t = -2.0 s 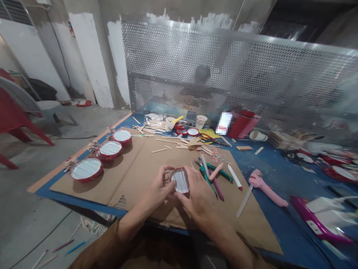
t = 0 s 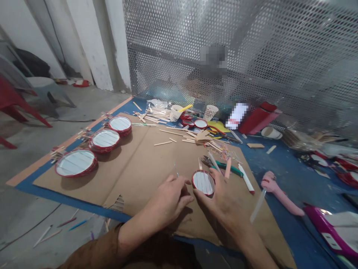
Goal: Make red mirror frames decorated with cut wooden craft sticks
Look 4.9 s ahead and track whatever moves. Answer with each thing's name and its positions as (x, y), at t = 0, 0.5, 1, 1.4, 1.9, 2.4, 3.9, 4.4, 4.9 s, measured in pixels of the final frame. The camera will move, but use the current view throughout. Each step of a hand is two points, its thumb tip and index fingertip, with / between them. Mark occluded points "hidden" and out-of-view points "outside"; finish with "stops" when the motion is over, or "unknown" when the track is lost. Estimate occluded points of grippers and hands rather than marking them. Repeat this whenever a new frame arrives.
round red mirror frame: (203, 183) (202, 182) (202, 183) (201, 183) (200, 183) (200, 182) (179, 172) (182, 175) (182, 175)
flat wooden craft stick: (201, 167) (201, 167) (201, 167) (201, 167) (201, 167) (201, 167) (184, 158) stops
left hand: (190, 197)/(191, 188) (189, 198)/(192, 189) (191, 208)/(197, 181) (192, 208)/(197, 182) (191, 209)/(197, 182) (191, 208)/(196, 187) unknown
right hand: (198, 186)/(207, 171) (197, 185)/(205, 175) (197, 184)/(203, 175) (194, 188)/(204, 173) (195, 185)/(201, 169) (195, 183)/(200, 171) (175, 175)/(184, 163) (201, 162)/(198, 164) (177, 142)/(176, 143)

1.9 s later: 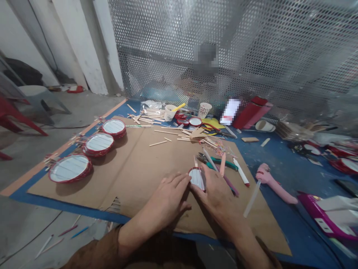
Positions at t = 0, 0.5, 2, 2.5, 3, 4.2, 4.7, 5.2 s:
pink hot glue gun: (272, 183) (272, 183) (272, 183) (272, 183) (272, 183) (272, 183) (267, 178) (272, 174)
round red mirror frame: (196, 179) (196, 178) (175, 171) stops
flat wooden craft stick: (196, 163) (196, 163) (180, 157) stops
short thin cut wooden stick: hidden hidden hidden hidden (168, 139) (168, 173) (166, 171) (166, 169)
right hand: (191, 182)/(197, 165) (191, 180)/(196, 168) (171, 173)/(179, 161) (195, 159)/(193, 161) (173, 141)/(172, 142) (253, 175)/(250, 174) (267, 181)/(266, 178) (264, 167)/(267, 169)

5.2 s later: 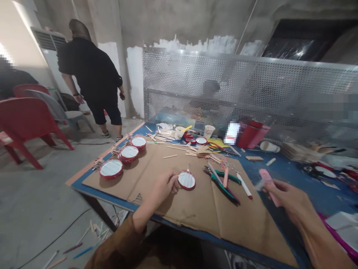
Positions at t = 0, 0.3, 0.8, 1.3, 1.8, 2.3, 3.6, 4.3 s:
pink hot glue gun: (270, 187) (234, 179) (203, 192) stops
right hand: (263, 180)/(266, 182) (232, 179)/(225, 177) (202, 198)/(199, 196) (204, 200)/(199, 197) (203, 200)/(199, 198) (203, 196)/(198, 190) (204, 199)/(200, 199) (203, 199)/(201, 199)

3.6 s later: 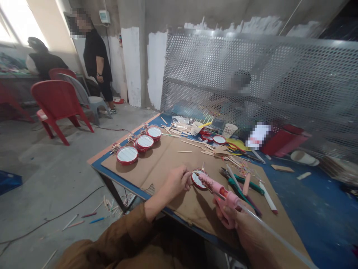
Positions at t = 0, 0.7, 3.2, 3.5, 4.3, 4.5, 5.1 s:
pink hot glue gun: (224, 197) (224, 197) (314, 227) (319, 231) stops
round red mirror frame: (200, 180) (200, 180) (200, 180) (201, 179) (202, 204) stops
flat wooden craft stick: (203, 167) (203, 167) (203, 167) (203, 167) (198, 179) stops
right hand: (222, 204)/(215, 201) (221, 203)/(216, 202) (298, 213)/(301, 210) (201, 182)/(208, 174) (197, 208)/(212, 187) stops

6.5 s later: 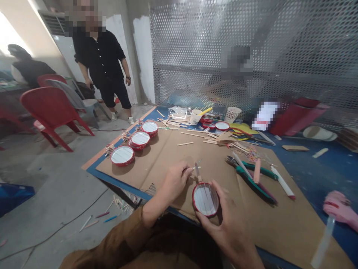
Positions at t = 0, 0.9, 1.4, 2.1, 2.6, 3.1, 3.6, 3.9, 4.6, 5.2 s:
round red mirror frame: (205, 200) (205, 200) (205, 199) (204, 199) (204, 199) (203, 199) (206, 197) (210, 166) (127, 148) (123, 152)
flat wooden craft stick: (198, 173) (198, 173) (198, 173) (197, 172) (197, 172) (198, 172) (201, 170) (200, 143) (146, 145) (111, 147)
short thin cut wooden stick: (195, 168) (195, 168) (195, 168) (195, 168) (196, 168) (196, 168) (200, 166) (198, 137) hidden hidden
left hand: (191, 168)/(191, 176) (190, 169)/(191, 176) (191, 169)/(191, 176) (192, 169)/(190, 177) (192, 169)/(191, 176) (191, 168)/(191, 175) (191, 160)/(189, 166) (180, 156)/(183, 171) (198, 216)/(186, 205) (182, 178)/(189, 188)
right hand: (203, 206)/(211, 181) (203, 206)/(211, 181) (202, 206)/(210, 181) (199, 208)/(209, 180) (200, 208)/(208, 180) (199, 208)/(208, 180) (202, 204)/(215, 177) (202, 175)/(213, 143) (124, 161)/(121, 129) (167, 132)/(167, 126)

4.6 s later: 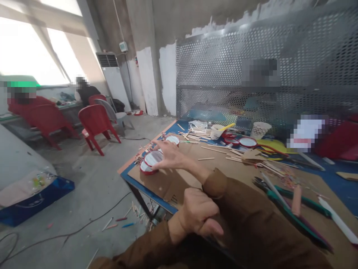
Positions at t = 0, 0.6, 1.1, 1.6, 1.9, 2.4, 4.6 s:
flat wooden craft stick: (170, 158) (140, 156) stops
left hand: (223, 234)/(208, 222) (205, 193)/(211, 205) (223, 191)/(215, 197) (221, 190)/(214, 199) (219, 191)/(212, 202) (196, 173)/(199, 192) (253, 172)/(249, 178)
right hand: (151, 170)/(150, 142) (189, 147)/(189, 141) (207, 186)/(206, 175) (206, 186)/(202, 184) (204, 188)/(203, 181) (202, 193)/(196, 190) (236, 169)/(226, 165)

